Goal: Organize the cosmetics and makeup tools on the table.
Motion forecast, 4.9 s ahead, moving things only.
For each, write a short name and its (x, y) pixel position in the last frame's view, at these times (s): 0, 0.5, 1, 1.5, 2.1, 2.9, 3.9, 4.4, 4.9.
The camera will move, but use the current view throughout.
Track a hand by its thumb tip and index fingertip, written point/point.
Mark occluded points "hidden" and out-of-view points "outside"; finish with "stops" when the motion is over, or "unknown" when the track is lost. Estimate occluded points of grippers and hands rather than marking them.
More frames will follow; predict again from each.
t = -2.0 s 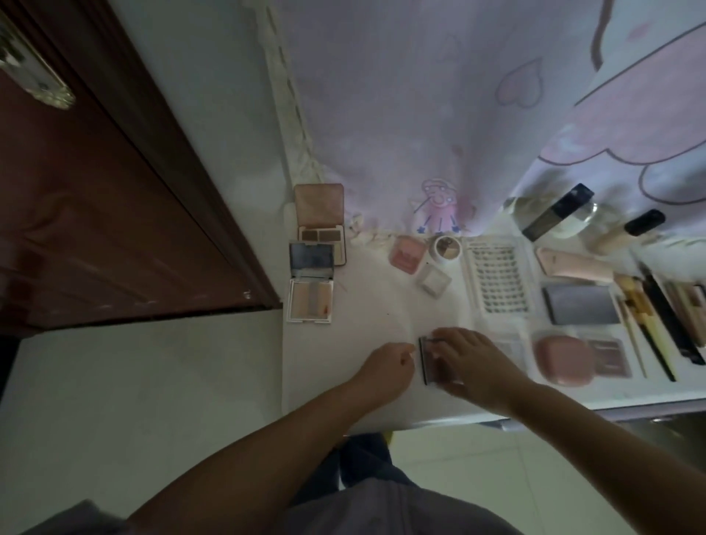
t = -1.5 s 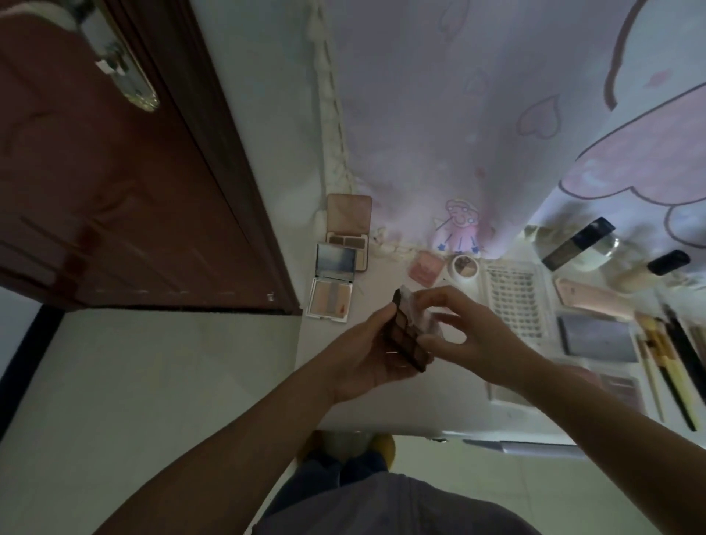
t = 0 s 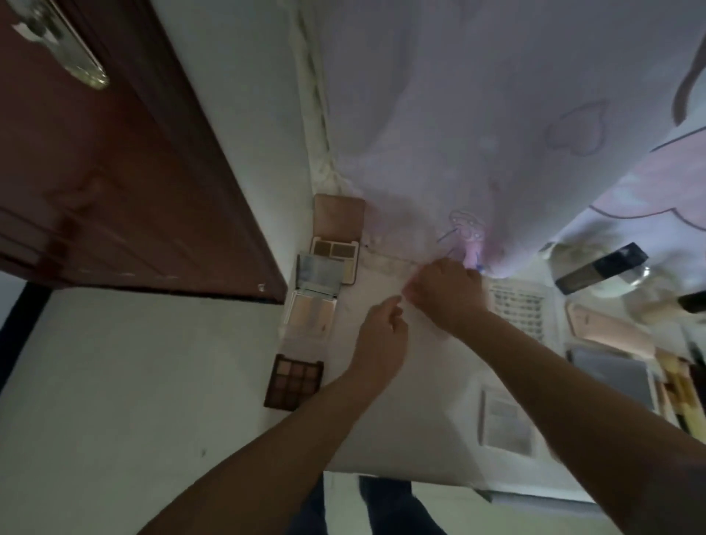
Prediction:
small pink two-tone blush compact: (409, 290) (422, 285) (424, 269) (431, 268) (442, 269) (451, 281) (378, 261) stops
left hand: (396, 316)/(401, 295) (413, 273)/(433, 282) (415, 259)/(438, 268) (421, 264)/(441, 272) (436, 268)/(453, 270) (444, 267)/(471, 279) (381, 274)/(382, 267) (400, 301)/(403, 291) (421, 325)/(432, 317)
right hand: (413, 282)/(425, 279) (410, 302)/(410, 275) (415, 288)/(424, 271) (430, 289)/(421, 265) (436, 294)/(424, 241) (450, 305)/(441, 264) (386, 231)/(390, 234) (432, 274)/(436, 279) (429, 324)/(441, 316)

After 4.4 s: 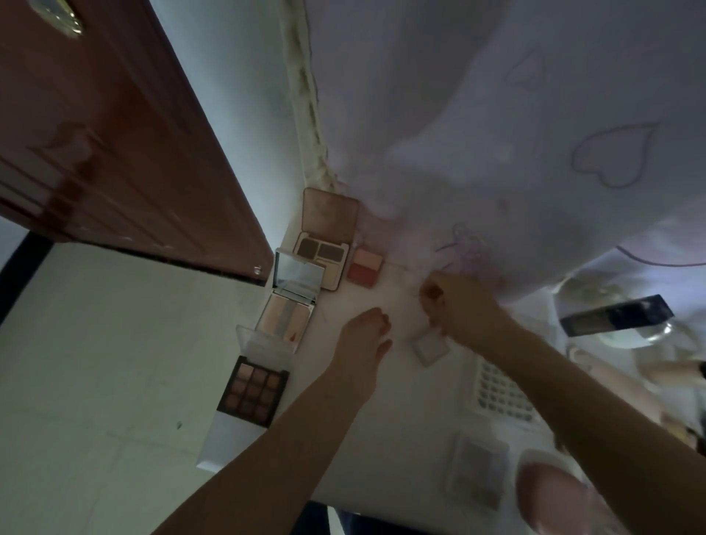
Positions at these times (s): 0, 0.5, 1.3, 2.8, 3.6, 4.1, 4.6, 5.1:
small square white highlighter case: (429, 345) (419, 343) (399, 352) (403, 275) stops
round concealer pot: (459, 313) (459, 313) (459, 313) (451, 307) (435, 340) (396, 357) (375, 320) (362, 303)
round clear lid with black lettering: (459, 311) (459, 311) (459, 311) (452, 305) (449, 338) (437, 343) (409, 313) (394, 302)
left hand: (381, 319)/(388, 307) (400, 350)/(415, 341) (385, 340)/(420, 346) (434, 324)/(444, 320) (418, 316)/(450, 345) (395, 339)/(418, 360) (382, 329)/(363, 305) (367, 334)/(353, 294)
right hand: (422, 294)/(426, 300) (409, 348)/(425, 340) (403, 361)/(400, 347) (449, 321)/(452, 291) (424, 363)/(426, 323) (425, 369)/(421, 328) (394, 322)/(412, 302) (413, 344)/(419, 312)

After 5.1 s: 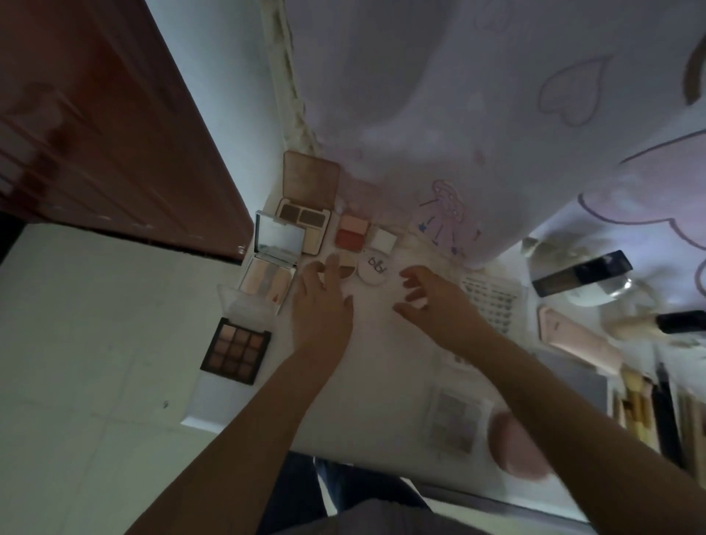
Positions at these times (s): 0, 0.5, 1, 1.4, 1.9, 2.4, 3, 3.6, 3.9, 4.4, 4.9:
clear pastel glitter palette: (455, 421) (432, 419) (369, 419) (325, 401) (318, 318) (312, 312) stops
rounded pink powder compact: (516, 447) (516, 447) (516, 447) (516, 447) hidden hidden (515, 443) (481, 428) (393, 426) (286, 385) (286, 386)
left hand: (348, 296)/(333, 257) (424, 391)/(418, 401) (361, 388)/(394, 412) (309, 376)/(356, 396) (303, 331)/(320, 331) (318, 346)/(319, 351) (496, 443)/(502, 443) (471, 399)/(496, 403) (369, 389)/(414, 406) (252, 402)/(279, 402) (320, 429)/(330, 440)
right hand: (392, 303)/(398, 274) (430, 422)/(435, 392) (348, 447)/(367, 394) (361, 344)/(356, 347) (340, 272)/(341, 269) (366, 274)/(370, 257) (505, 468)/(503, 433) (463, 455)/(463, 389) (409, 380)/(399, 366) (304, 326)/(315, 334) (396, 365)/(390, 357)

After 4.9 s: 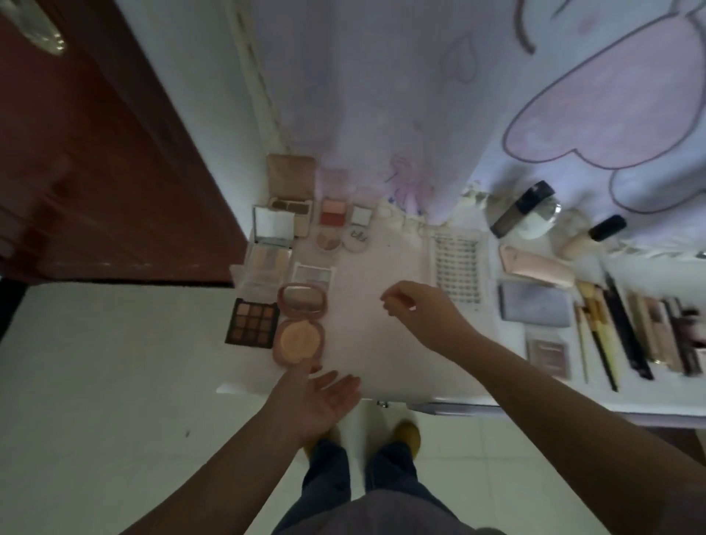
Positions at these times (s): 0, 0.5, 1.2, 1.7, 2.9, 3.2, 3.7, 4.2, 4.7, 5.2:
small four-pan eyeshadow palette: (547, 356) (540, 357) (440, 312) (379, 306) (348, 303) stops
clear false eyelash box: (458, 268) (458, 268) (458, 268) (458, 268) (456, 253) (463, 281) (446, 276) (441, 257) (448, 246) (439, 260)
left hand: (333, 362)/(343, 370) (511, 350)/(528, 356) (422, 302)/(458, 309) (363, 302)/(389, 308) (488, 267)/(425, 247) (489, 270)/(445, 250) (460, 278)/(439, 248) (454, 265)/(429, 218) (468, 239)/(443, 195) (366, 238)/(376, 237)
right hand: (385, 300)/(380, 297) (545, 370)/(534, 335) (446, 331)/(436, 308) (392, 248)/(388, 261) (483, 253)/(472, 255) (473, 253)/(443, 263) (453, 262)/(431, 243) (449, 248)/(429, 212) (459, 225)/(435, 182) (469, 261)/(452, 252)

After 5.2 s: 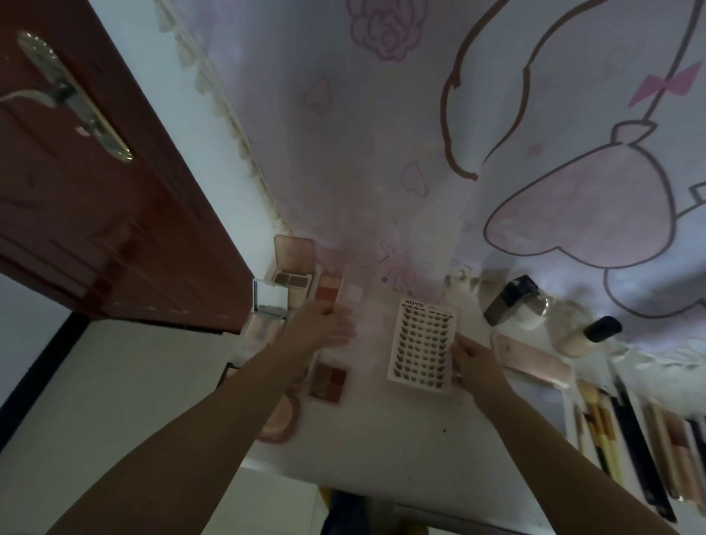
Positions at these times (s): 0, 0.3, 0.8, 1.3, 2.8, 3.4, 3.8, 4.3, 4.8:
clear false eyelash box: (422, 344) (422, 327) (412, 322) stops
square foundation bottle: (500, 309) (500, 309) (500, 309) (500, 309) (459, 295) (458, 283) stops
black square bottle cap: (522, 289) (522, 289) (522, 289) (522, 289) (497, 317) (477, 296) stops
silver rectangular powder compact: (539, 404) (539, 404) (539, 404) (539, 404) (539, 404) (539, 404) (514, 398) (512, 409) (458, 412)
left hand: (344, 319)/(353, 319) (341, 306)/(341, 315) (335, 292)/(323, 290) (483, 335)/(476, 312) (466, 306)/(458, 296) (464, 295)/(451, 271) (497, 419)/(495, 380) (461, 360)/(507, 395) (447, 389)/(455, 374)
right hand: (454, 348)/(439, 337) (454, 323)/(440, 318) (440, 314)/(450, 305) (563, 335)/(551, 323) (489, 319)/(502, 310) (469, 310)/(492, 280) (520, 425)/(518, 403) (503, 441)/(491, 393) (456, 413)/(458, 403)

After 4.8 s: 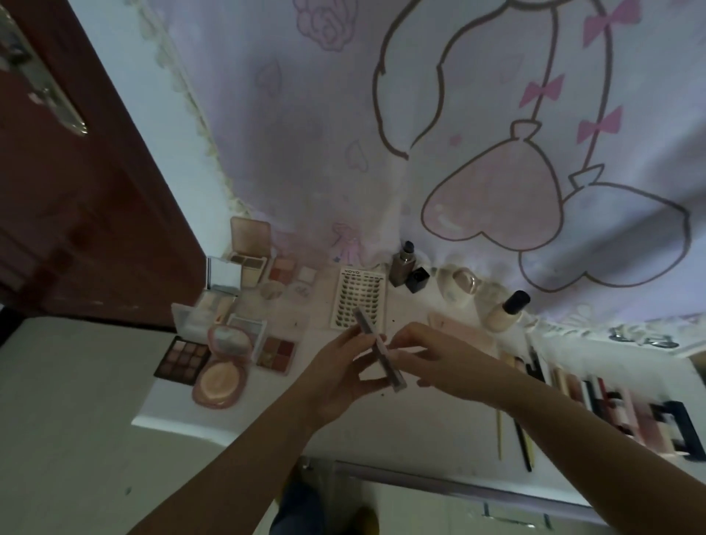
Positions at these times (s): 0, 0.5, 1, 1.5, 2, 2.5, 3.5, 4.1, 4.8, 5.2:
silver rectangular powder compact: (379, 349) (380, 354) (332, 360) (326, 355) stops
pale pink cosmetic tube: (463, 333) (463, 333) (463, 333) (463, 333) (444, 322) (430, 348) (297, 408) (286, 405) (274, 401) (274, 401)
left hand: (376, 338)/(386, 330) (367, 347)/(383, 333) (326, 392)/(337, 389) (328, 380)/(335, 379) (429, 337)/(424, 322) (430, 359)/(417, 360) (298, 409)/(292, 395) (339, 391)/(339, 365) (464, 309)/(442, 277) (460, 309)/(446, 275)
right hand: (381, 355)/(384, 350) (384, 347)/(380, 337) (335, 317)/(334, 327) (350, 305)/(344, 297) (458, 343)/(449, 320) (436, 314)/(450, 342) (346, 393)/(344, 399) (394, 363)/(393, 359) (463, 280)/(467, 289) (455, 267)/(466, 281)

